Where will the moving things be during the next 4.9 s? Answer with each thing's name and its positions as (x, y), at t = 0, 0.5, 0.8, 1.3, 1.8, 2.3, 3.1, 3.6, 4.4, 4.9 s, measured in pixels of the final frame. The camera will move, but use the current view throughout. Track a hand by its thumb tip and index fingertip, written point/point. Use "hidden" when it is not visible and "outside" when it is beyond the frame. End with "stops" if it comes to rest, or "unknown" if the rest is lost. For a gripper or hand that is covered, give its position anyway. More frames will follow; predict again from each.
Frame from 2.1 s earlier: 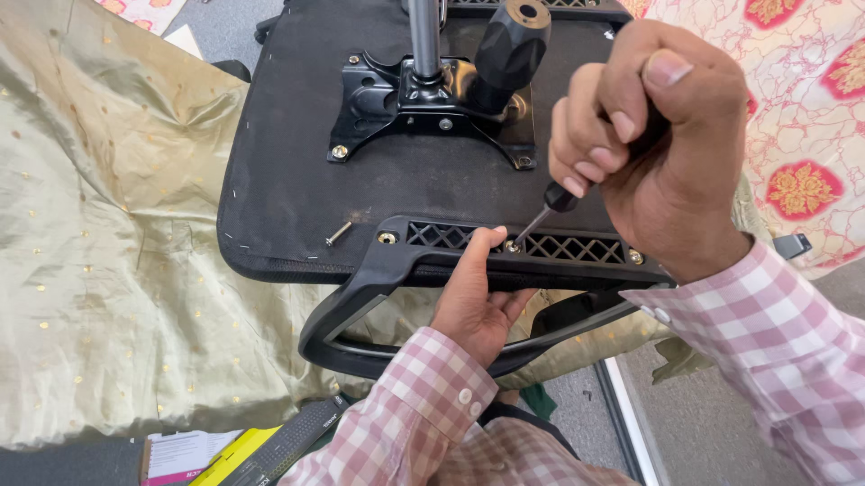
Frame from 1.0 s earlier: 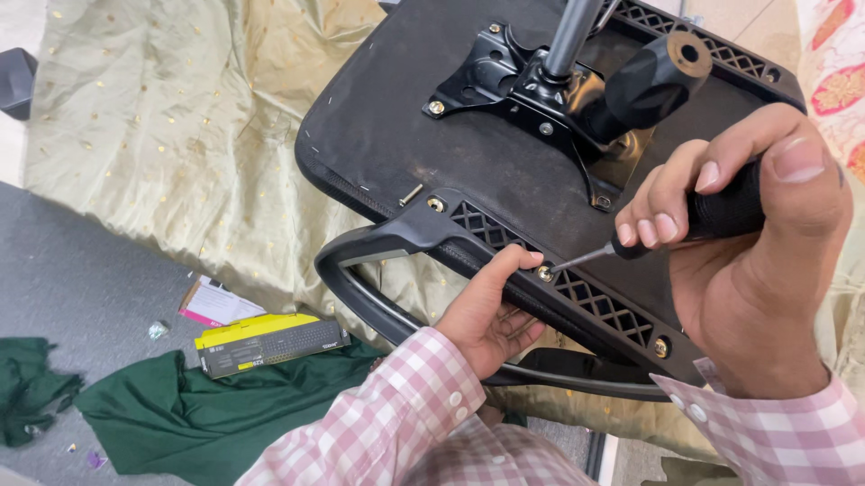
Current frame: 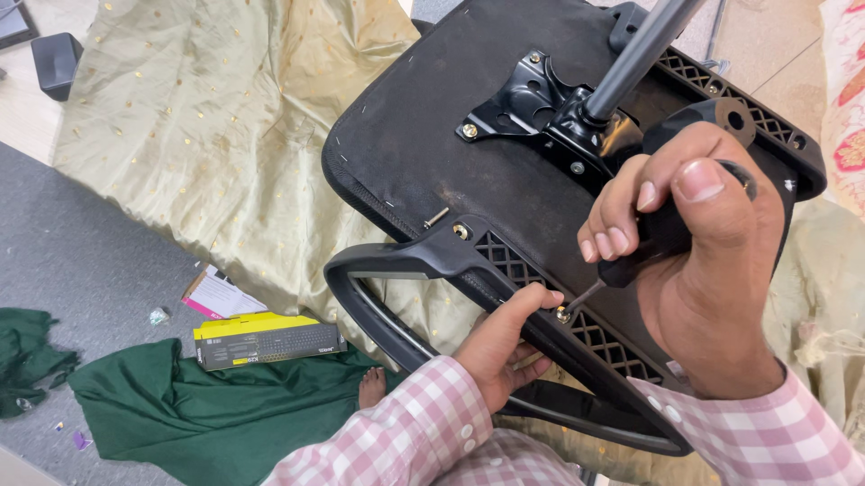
black-handled screwdriver: (646, 248) (639, 246) (645, 247) (660, 242) (667, 226) (676, 207) (712, 239) (737, 238) (703, 228) (704, 242)
brass-colored screw: (562, 315) (568, 312) (569, 313) (580, 309) (575, 301) (582, 292) (602, 293) (623, 300) (584, 304) (585, 303)
left hand: (553, 294)/(549, 308) (555, 293)/(551, 306) (556, 292)/(553, 306) (558, 289)/(556, 310) (549, 286)/(550, 305) (554, 287)/(551, 307) (562, 279)/(555, 302) (564, 282)/(556, 305) (574, 279)/(560, 310) (573, 279)/(547, 307)
right hand: (696, 167)/(659, 216) (672, 176)/(638, 220) (683, 181)/(647, 224) (700, 163)/(680, 175) (663, 178)/(739, 151) (696, 179)/(835, 137) (753, 207)/(842, 181) (796, 220)/(810, 171) (703, 243)/(741, 224) (697, 238)/(759, 228)

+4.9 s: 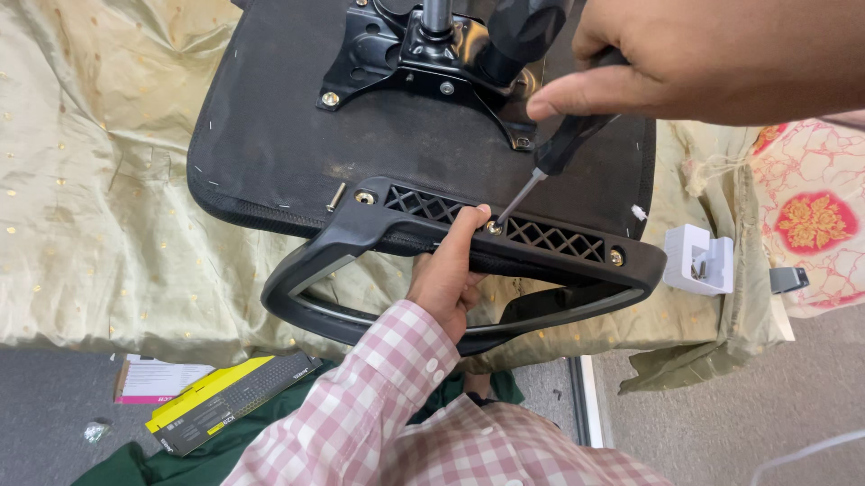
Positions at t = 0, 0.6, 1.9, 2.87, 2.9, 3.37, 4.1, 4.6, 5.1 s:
black-handled screwdriver: (570, 131) (573, 121) (687, 68) (638, 36) (633, 36) outside outside outside (504, 9)
black office chair with armrests: (438, 104) (440, 97) (451, 85) (452, 93) (452, 95) (460, 79) (441, 65) (426, 67) (430, 65)
brass-colored screw: (495, 227) (495, 222) (525, 175) (527, 194) (529, 196) (542, 178) (518, 142) (492, 115) (497, 136)
left hand: (481, 208)/(469, 244) (480, 202)/(472, 239) (494, 156)/(515, 185) (498, 175)/(527, 211) (499, 175)/(528, 211) (504, 161)/(530, 198) (492, 164)/(514, 204) (474, 170)/(501, 197) (479, 168)/(503, 196)
right hand: (562, 129)/(610, 100) (566, 136)/(600, 94) (668, 90)/(679, 65) (615, 52)/outside (606, 51)/outside outside outside outside outside

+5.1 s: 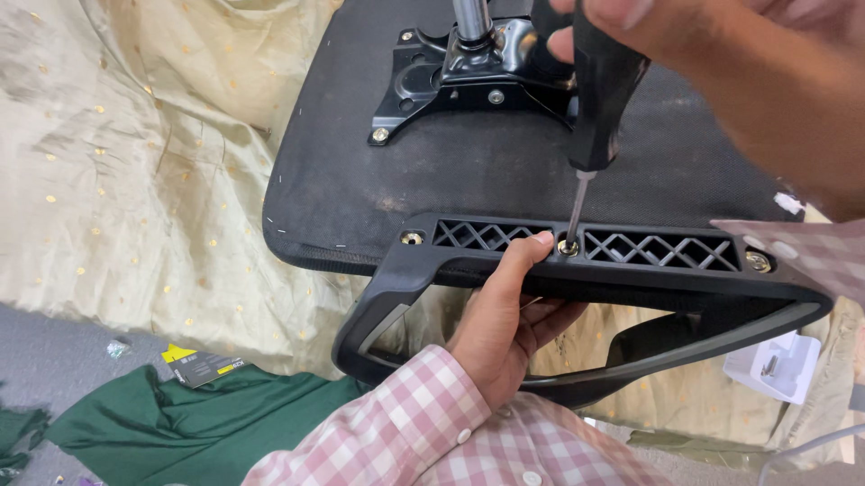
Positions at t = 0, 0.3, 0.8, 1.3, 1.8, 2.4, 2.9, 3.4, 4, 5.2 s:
black-handled screwdriver: (601, 101) (622, 105) (595, 103) (609, 91) (628, 111) (608, 105) (624, 89) (610, 95) (631, 92) (630, 76)
black office chair with armrests: (500, 116) (498, 117) (497, 115) (499, 119) (500, 120) (513, 119) (515, 114) (532, 107) (526, 113) (522, 113)
left hand: (541, 238)/(564, 268) (540, 239)/(560, 266) (539, 236)/(560, 265) (543, 239)/(565, 266) (542, 237)/(567, 257) (555, 244)/(574, 257) (556, 240)/(573, 254) (560, 236)/(577, 257) (556, 232)/(579, 256) (558, 234)/(589, 263)
right hand: (619, 17)/(585, 4) outside/(646, 84) (657, 21)/(589, 61) outside/(619, 70) outside/(589, 82) outside/(539, 51) outside/(541, 53) outside/(545, 134) outside/(562, 25) outside/(571, 57)

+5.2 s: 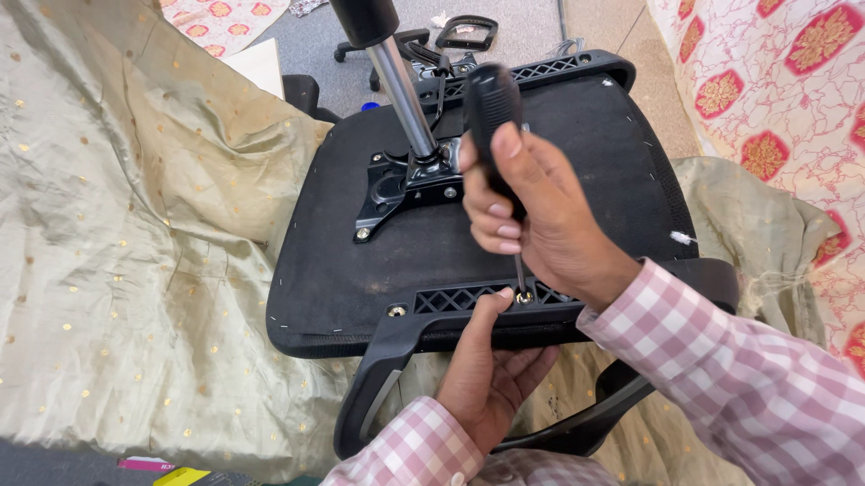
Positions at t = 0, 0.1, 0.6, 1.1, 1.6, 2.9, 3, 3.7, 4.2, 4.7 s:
black-handled screwdriver: (504, 182) (581, 135) (678, 193) (661, 269) (653, 274) (657, 284) (656, 283) (671, 293) (717, 284) (808, 347)
black office chair with armrests: (462, 208) (464, 207) (463, 218) (446, 217) (431, 226) (442, 230) (441, 228) (438, 216) (440, 219) (467, 234)
left hand: (503, 294)/(535, 316) (504, 294)/(537, 317) (503, 307)/(543, 355) (393, 281)/(412, 296) (388, 292)/(383, 289) (404, 268)/(385, 262) (424, 226)/(401, 197) (445, 102)/(437, 120) (450, 81)/(443, 106) (477, 82)/(469, 111)
right hand: (506, 122)/(471, 174) (566, 87)/(557, 128) (626, 230)/(684, 233) (613, 286)/(664, 295) (605, 286)/(642, 305) (624, 287)/(649, 323) (623, 285)/(647, 327) (644, 278)/(629, 306) (688, 269)/(669, 289) (778, 323)/(750, 335)

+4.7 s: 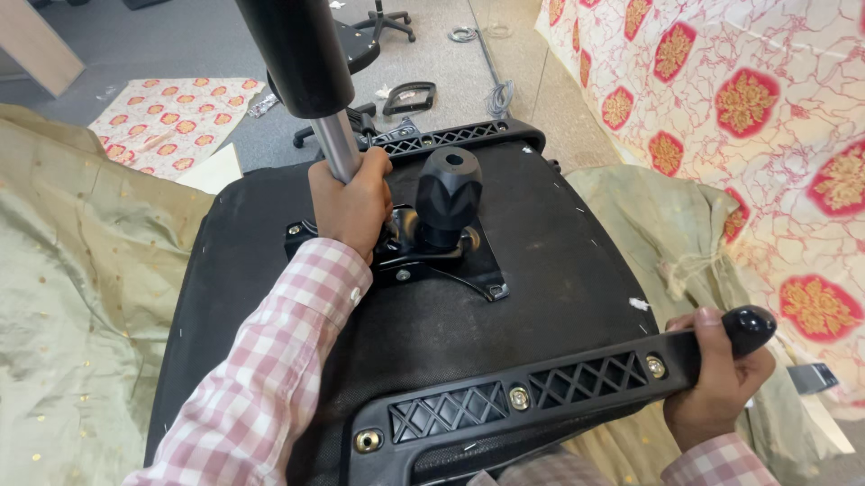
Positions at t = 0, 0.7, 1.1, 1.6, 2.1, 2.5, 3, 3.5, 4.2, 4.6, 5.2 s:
black-handled screwdriver: (741, 333) (726, 368) (711, 355) (709, 348) (706, 361) (700, 360) (713, 360) (721, 276) (581, 296) (573, 311) (608, 239)
black office chair with armrests: (409, 294) (406, 313) (404, 304) (408, 311) (412, 307) (411, 305) (415, 305) (417, 302) (404, 299) (411, 297) (413, 285)
left hand: (387, 155)/(384, 183) (399, 176)/(399, 203) (388, 182)/(392, 201) (399, 184)/(396, 202) (408, 174)/(404, 197) (412, 179)/(411, 204) (407, 178)/(403, 203) (405, 170)/(399, 199) (470, 315)/(393, 251) (511, 441)/(498, 375) (508, 396)/(476, 334)
right hand: (710, 316)/(691, 332) (693, 352)/(677, 361) (678, 334)/(662, 352) (672, 335)/(660, 356) (672, 341)/(662, 354) (666, 341)/(658, 353) (678, 343)/(671, 354) (675, 279)/(688, 265) (551, 320)/(554, 251) (540, 346)/(542, 277) (597, 240)/(589, 221)

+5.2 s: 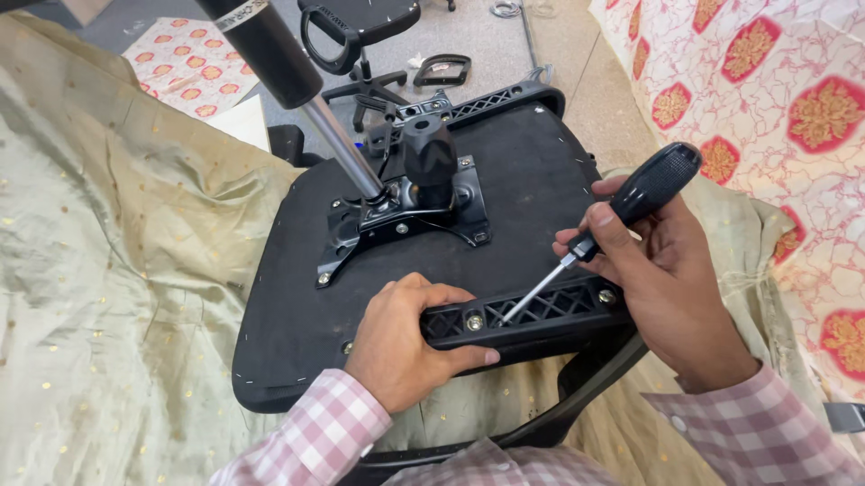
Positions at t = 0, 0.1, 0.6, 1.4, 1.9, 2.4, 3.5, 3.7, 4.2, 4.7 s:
black-handled screwdriver: (615, 219) (609, 223) (514, 191) (476, 179) (440, 193) (437, 183) (472, 190) (460, 206) (451, 195) (459, 199)
black office chair with armrests: (416, 247) (414, 244) (407, 242) (401, 229) (401, 232) (398, 241) (405, 232) stops
brass-colored screw: (474, 323) (474, 323) (474, 323) (474, 323) (479, 308) (466, 312) (474, 305) (472, 305) (468, 304) (465, 305)
left hand: (495, 362)/(473, 302) (495, 366)/(473, 309) (490, 353)/(472, 301) (487, 334)/(466, 288) (490, 339)/(465, 292) stops
right hand: (602, 218)/(599, 200) (604, 209)/(596, 206) (497, 201)/(491, 150) (470, 170)/(477, 131) (438, 228)/(420, 169) (441, 195)/(424, 118) (462, 103)/(482, 176) (487, 116)/(485, 188) (442, 122)/(442, 178) (465, 99)/(438, 181)

